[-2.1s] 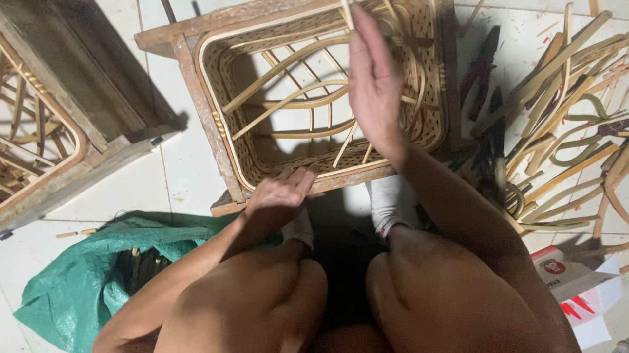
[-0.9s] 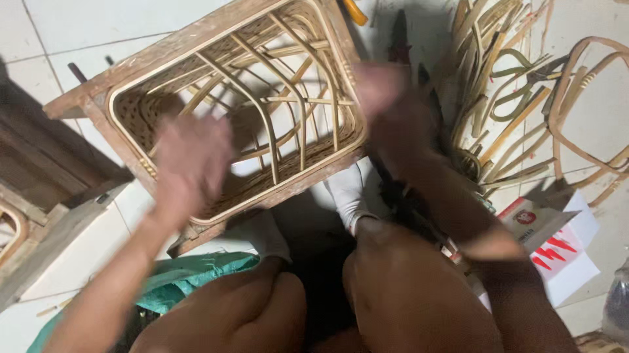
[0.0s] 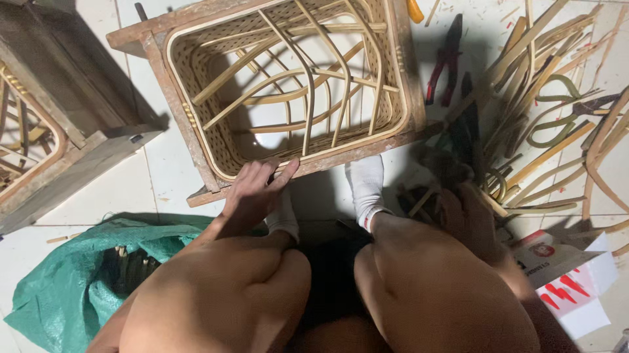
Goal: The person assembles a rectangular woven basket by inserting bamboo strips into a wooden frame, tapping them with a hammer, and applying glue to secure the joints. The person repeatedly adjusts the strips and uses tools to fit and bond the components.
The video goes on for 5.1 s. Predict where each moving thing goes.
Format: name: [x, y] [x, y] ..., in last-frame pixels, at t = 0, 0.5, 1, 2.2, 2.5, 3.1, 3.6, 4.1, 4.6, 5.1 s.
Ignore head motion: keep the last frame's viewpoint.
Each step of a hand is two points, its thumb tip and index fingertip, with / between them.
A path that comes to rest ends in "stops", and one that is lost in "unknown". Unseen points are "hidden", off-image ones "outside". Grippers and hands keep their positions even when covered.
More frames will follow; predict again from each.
woven basket in wooden frame: [287, 86] [284, 77] [280, 84] [273, 76] [280, 64] [274, 68] [264, 70] [283, 81] [265, 73] [279, 65]
hammer with dark handle: [454, 186] [338, 159] [398, 151] [320, 163] [211, 174] [123, 88] outside outside outside outside
left hand: [278, 182]/[296, 162] [272, 178]/[293, 155] [275, 178]/[294, 156] [165, 159]/[160, 146] [152, 154]/[169, 143] [154, 145]/[173, 137] outside outside outside [244, 27]/[238, 10]
right hand: [432, 201]/[437, 191] [348, 176]/[344, 148] [402, 164]/[399, 143] [349, 186]/[339, 173] [254, 192]/[235, 163] [170, 107]/[160, 83] outside outside outside outside

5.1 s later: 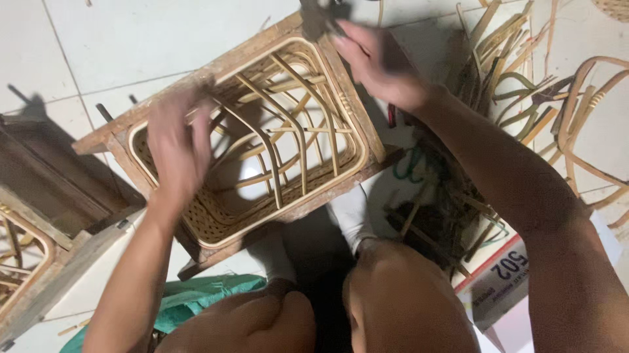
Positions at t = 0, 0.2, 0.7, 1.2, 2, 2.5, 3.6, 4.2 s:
woven basket in wooden frame: [251, 145] [251, 145] [245, 155] [248, 156] [251, 144] [252, 139] [255, 139] [270, 132]
hammer with dark handle: [332, 29] [388, 103] [401, 159] [401, 198] stops
tan bamboo strip: hidden hidden hidden hidden hidden [392, 78] [236, 125] [258, 148]
left hand: [208, 115]/[199, 99] [257, 226]/[249, 207] [246, 244]/[264, 227] [258, 253]/[247, 228] [254, 246]/[241, 215] [245, 231]/[245, 223] [176, 115]/[159, 85] [178, 111]/[208, 88]
right hand: [344, 37]/[341, 49] [391, 122]/[387, 100] [403, 177]/[401, 160] [399, 209]/[408, 193] unknown

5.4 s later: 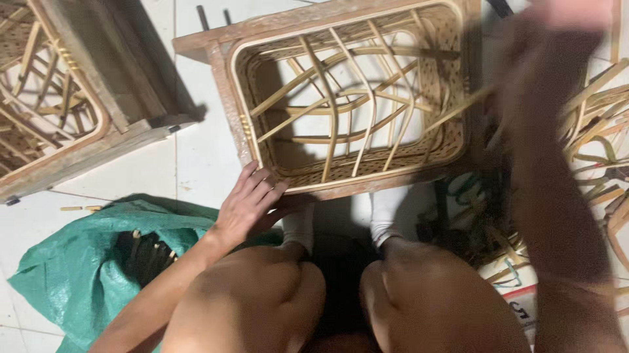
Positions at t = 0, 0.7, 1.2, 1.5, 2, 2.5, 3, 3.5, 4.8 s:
woven basket in wooden frame: [349, 96] [342, 93] [372, 100] [372, 100] [367, 111] [367, 111] [375, 142] [359, 111] [307, 54]
woven basket in darker wooden frame: [69, 88] [69, 88] [69, 88] [69, 88] [69, 88] [47, 61] outside outside outside
wide tan bamboo strip: hidden [274, 86] [321, 115] [325, 117] [262, 16] stops
left hand: [267, 202]/[286, 178] [271, 196]/[269, 171] [278, 59]/[304, 28] [264, 52]/[306, 28] [108, 156]/[78, 173] [16, 125]/[22, 158] outside [276, 173]/[245, 136] [242, 138]/[233, 110]

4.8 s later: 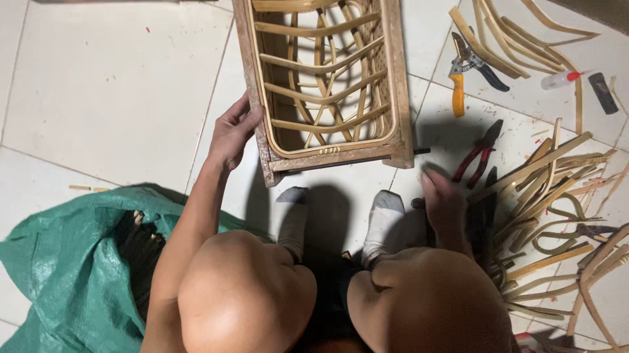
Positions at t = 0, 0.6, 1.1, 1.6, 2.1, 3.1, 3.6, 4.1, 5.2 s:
woven basket in wooden frame: [324, 69] [319, 60] [313, 63] [321, 68] [330, 69] [333, 49] [312, 66] [298, 74] [324, 61]
hammer with dark handle: [429, 221] [453, 215] [426, 96] [367, 157] [341, 144] [276, 110] [474, 104] outside [381, 164]
left hand: [260, 112]/[255, 91] [300, 166]/[306, 144] [294, 165]/[310, 145] [294, 165]/[308, 144] [259, 129]/[244, 109] [264, 141]/[254, 121] [296, 164]/[289, 142] [248, 134]/[237, 117] [283, 154]/[306, 130]
right hand: [425, 178]/[421, 171] [440, 218]/[442, 216] [419, 117]/[423, 96] [371, 182]/[375, 163] [345, 165]/[345, 140] [288, 121]/[286, 101] [473, 122]/[467, 110] outside [394, 186]/[392, 161]

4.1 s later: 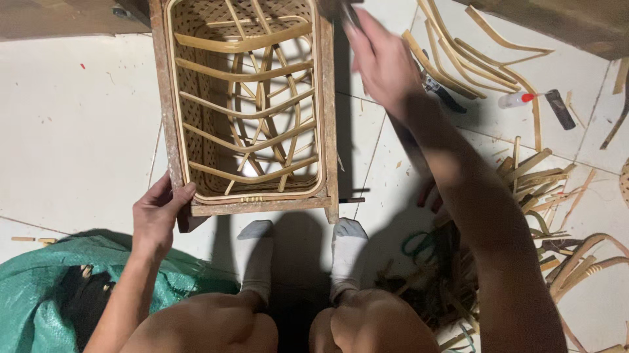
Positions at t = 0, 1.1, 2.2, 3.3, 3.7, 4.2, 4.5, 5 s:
woven basket in wooden frame: [248, 100] [259, 97] [235, 87] [247, 94] [256, 122] [259, 120] [255, 119] [250, 122]
hammer with dark handle: [349, 18] [335, 203] [387, 205] stops
small glue bottle with red cap: [515, 100] [515, 100] [515, 100] [405, 88] [255, 30] [229, 18] [216, 12] [203, 10]
left hand: [190, 188]/[178, 168] [229, 205]/[249, 180] [259, 206]/[285, 186] [198, 174]/[178, 154] [211, 201]/[180, 175] [182, 69]/[149, 51] [172, 57]/[154, 43] [170, 57]/[157, 44]
right hand: [357, 35]/[347, 23] [350, 225]/[346, 197] [466, 153]/[472, 149] [401, 102]/[400, 89] [273, 53]/[277, 33] [255, 37]/[249, 5] [244, 31]/[239, 2] [235, 26]/outside

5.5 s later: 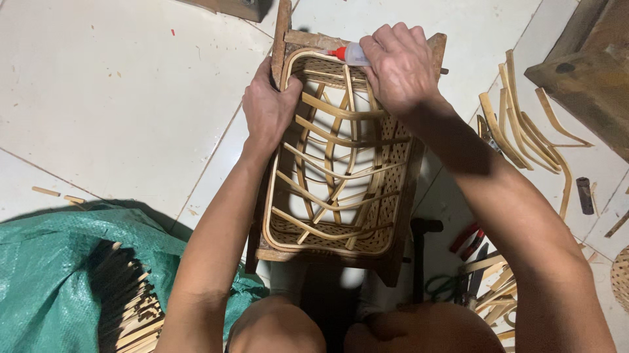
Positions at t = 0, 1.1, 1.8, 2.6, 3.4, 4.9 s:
woven basket in wooden frame: [339, 155] [340, 154] [336, 153] [345, 149] [340, 145] [360, 134]
small glue bottle with red cap: [354, 54] [400, 67] [429, 72] [425, 142] [426, 174] [426, 234]
left hand: [292, 79]/[273, 59] [291, 78]/[268, 53] [288, 75]/[267, 51] [299, 202]/[292, 177] [289, 257]/[301, 232] [325, 238]/[319, 205]
right hand: [367, 66]/[370, 42] [405, 76]/[414, 60] [433, 83]/[442, 63] [428, 148]/[420, 152] [427, 177]/[420, 183] [424, 240]/[421, 242]

